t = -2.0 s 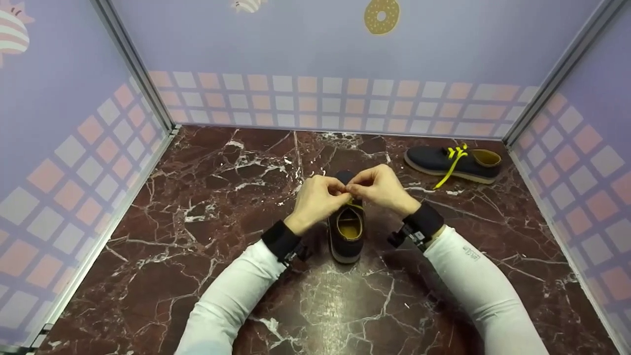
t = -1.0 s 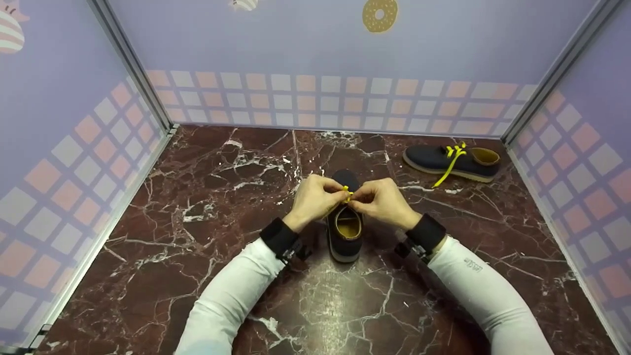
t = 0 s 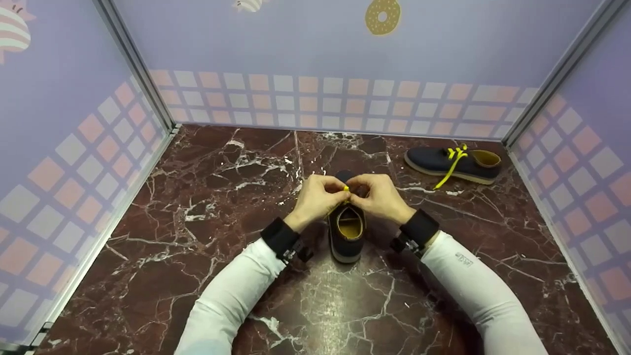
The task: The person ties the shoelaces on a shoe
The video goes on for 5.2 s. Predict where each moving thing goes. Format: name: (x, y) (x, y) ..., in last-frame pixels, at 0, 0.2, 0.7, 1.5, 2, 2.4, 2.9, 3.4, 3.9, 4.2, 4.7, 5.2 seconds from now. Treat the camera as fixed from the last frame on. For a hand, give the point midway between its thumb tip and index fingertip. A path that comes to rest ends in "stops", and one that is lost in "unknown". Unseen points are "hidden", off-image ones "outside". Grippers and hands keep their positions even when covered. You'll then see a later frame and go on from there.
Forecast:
dark shoe with yellow laces: (346, 217) (346, 217) (347, 217) (347, 217) (346, 217) (346, 216) (346, 216) (345, 216) (345, 216) (346, 215) (340, 211) (334, 204)
left hand: (344, 188) (344, 188) (344, 188) (345, 191) (344, 193) (342, 192) (329, 201) (328, 198) (323, 191) (328, 193) (333, 191) (321, 182)
right hand: (344, 187) (342, 191) (344, 193) (348, 193) (349, 195) (353, 191) (365, 203) (366, 204) (366, 195) (355, 201) (345, 197) (338, 191)

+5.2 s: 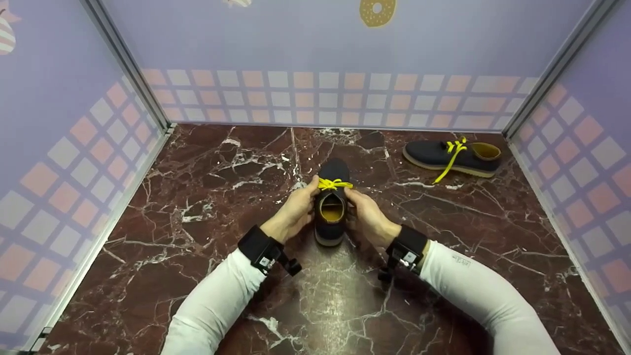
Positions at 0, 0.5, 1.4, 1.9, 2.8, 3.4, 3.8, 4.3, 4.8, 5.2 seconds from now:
dark shoe with yellow laces: (331, 201) (322, 193) (301, 181) (294, 175) stops
left hand: (318, 179) (307, 172) (286, 161) (279, 154) (284, 147) (299, 141) (329, 159) (347, 179) (356, 191) (360, 194)
right hand: (336, 189) (327, 180) (315, 162) (306, 156) (295, 159) (306, 164) (322, 164) (358, 151) (408, 138) (441, 141)

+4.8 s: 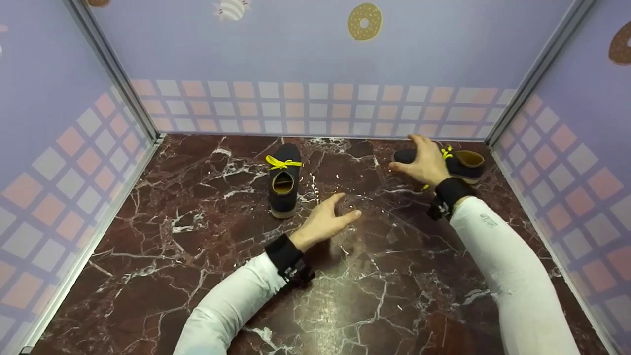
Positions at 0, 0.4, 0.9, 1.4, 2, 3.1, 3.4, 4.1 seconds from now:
dark shoe with yellow laces: (442, 163) (442, 163) (438, 163) (438, 163) (433, 164) (397, 167) (392, 169) (366, 180)
left hand: (347, 198) (351, 201) (347, 200) (349, 200) (351, 200) (354, 191) (354, 189) (351, 183)
right hand: (396, 146) (428, 149) (444, 160) (449, 161) (445, 168) (394, 163) (387, 169) (366, 179)

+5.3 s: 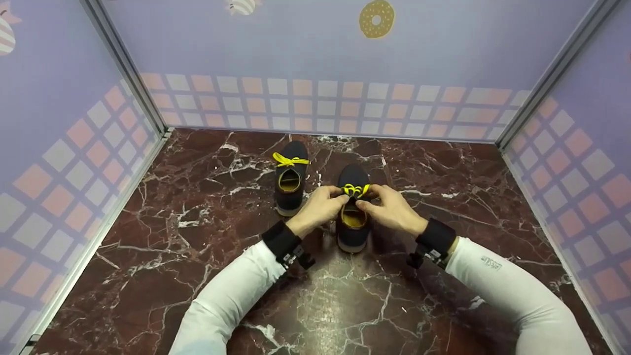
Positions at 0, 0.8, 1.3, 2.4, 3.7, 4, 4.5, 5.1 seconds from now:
left hand: (345, 192) (341, 190) (347, 178) (365, 169) (354, 164) stops
right hand: (357, 194) (359, 189) (365, 177) (360, 159) (362, 173) (356, 179) (354, 174) (351, 168)

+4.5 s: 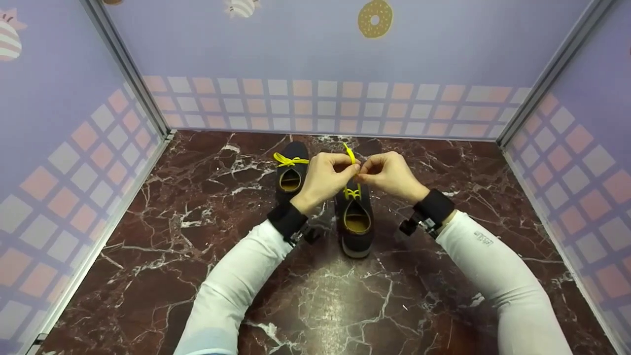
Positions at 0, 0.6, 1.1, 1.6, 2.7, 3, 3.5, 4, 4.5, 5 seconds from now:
left hand: (355, 162) (355, 165) (354, 165) (343, 166) (317, 182) (303, 189) (307, 182) (346, 196) (340, 201) (339, 209)
right hand: (354, 173) (350, 167) (359, 154) (367, 154) (392, 169) (399, 179) (393, 186) (364, 196) stops

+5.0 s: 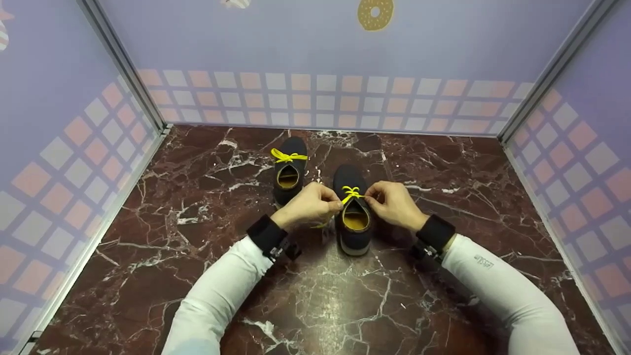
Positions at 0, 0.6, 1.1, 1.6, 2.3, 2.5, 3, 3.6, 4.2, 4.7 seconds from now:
left hand: (337, 206) (345, 196) (350, 186) (351, 182) (351, 182) (350, 182) (350, 183) (351, 183) (348, 190) (350, 183)
right hand: (363, 195) (362, 196) (363, 196) (363, 195) (364, 188) (363, 184) (360, 174) (344, 159) (323, 175) (348, 179)

